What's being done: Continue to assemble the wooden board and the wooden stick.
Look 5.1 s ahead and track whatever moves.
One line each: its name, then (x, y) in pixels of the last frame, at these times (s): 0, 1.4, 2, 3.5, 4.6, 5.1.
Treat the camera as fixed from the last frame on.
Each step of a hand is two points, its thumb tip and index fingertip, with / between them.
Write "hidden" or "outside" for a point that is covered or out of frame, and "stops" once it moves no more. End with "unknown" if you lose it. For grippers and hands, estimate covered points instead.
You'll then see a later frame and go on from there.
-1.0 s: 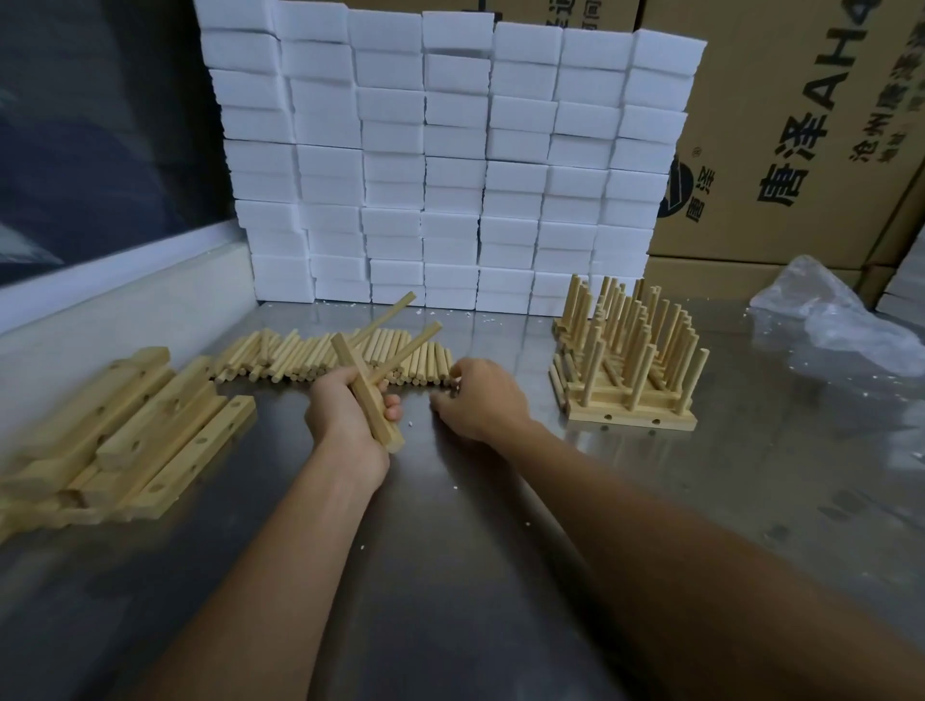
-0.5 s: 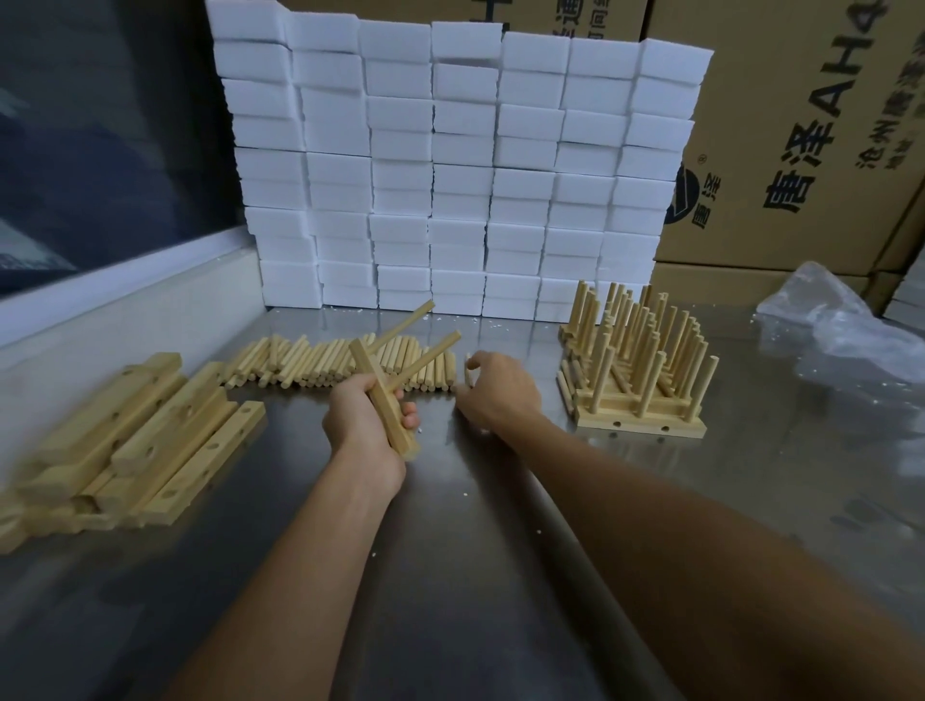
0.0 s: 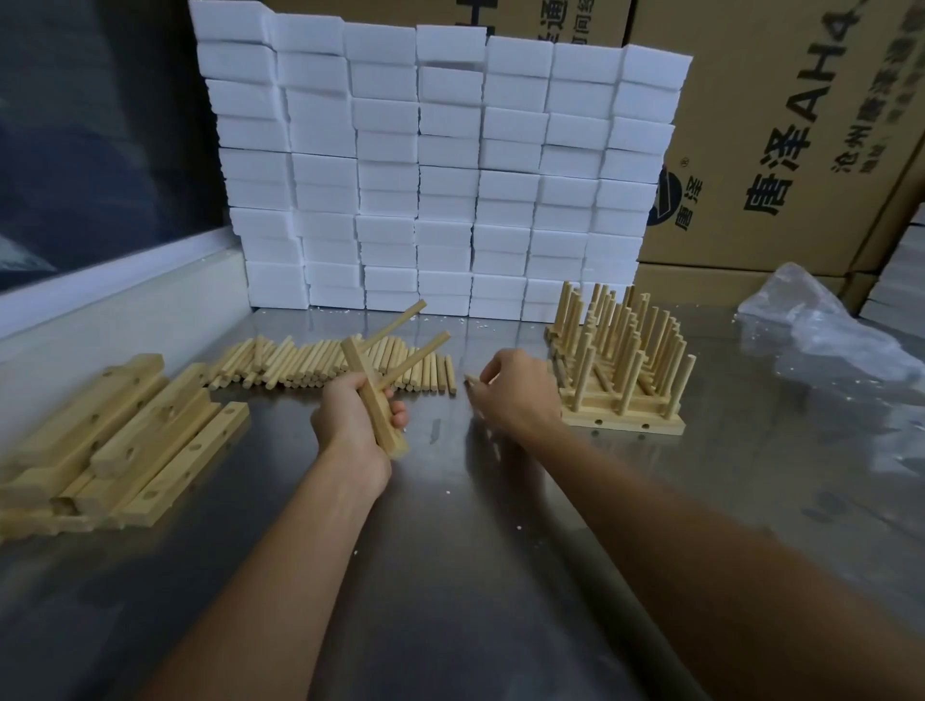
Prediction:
wooden board with pegs: (373, 396) (417, 396) (410, 397) (429, 368) (462, 356) (423, 384)
wooden stick: (470, 383) hidden (449, 404) hidden hidden (477, 419)
left hand: (370, 381)/(385, 380) (450, 382)/(444, 389) (416, 362)/(435, 371) (432, 365)/(442, 381) (455, 366)/(463, 377) (419, 365)/(439, 367)
right hand: (480, 383)/(482, 381) (540, 349)/(521, 339) (462, 401)/(452, 398) (455, 437)/(462, 449) (468, 422)/(468, 456) (489, 403)/(494, 403)

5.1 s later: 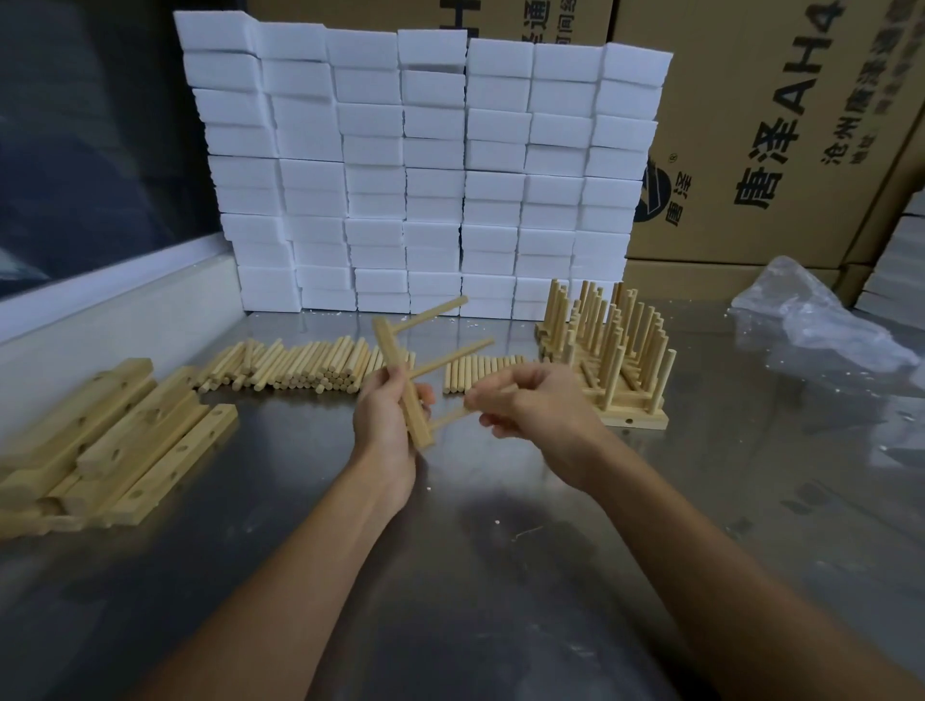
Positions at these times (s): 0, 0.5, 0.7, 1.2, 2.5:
wooden board with pegs: (403, 383) (419, 376) (448, 391) (472, 428) (577, 412)
wooden stick: (454, 416) (500, 353) (512, 351) (531, 381) (639, 373)
left hand: (399, 365)/(418, 366) (424, 375)/(425, 365) (407, 381)/(401, 372) (427, 411)/(421, 416) (514, 427)/(523, 431)
right hand: (466, 400)/(470, 400) (471, 394)/(466, 396) (498, 393)/(492, 391) (516, 419)/(523, 424) (610, 411)/(612, 422)

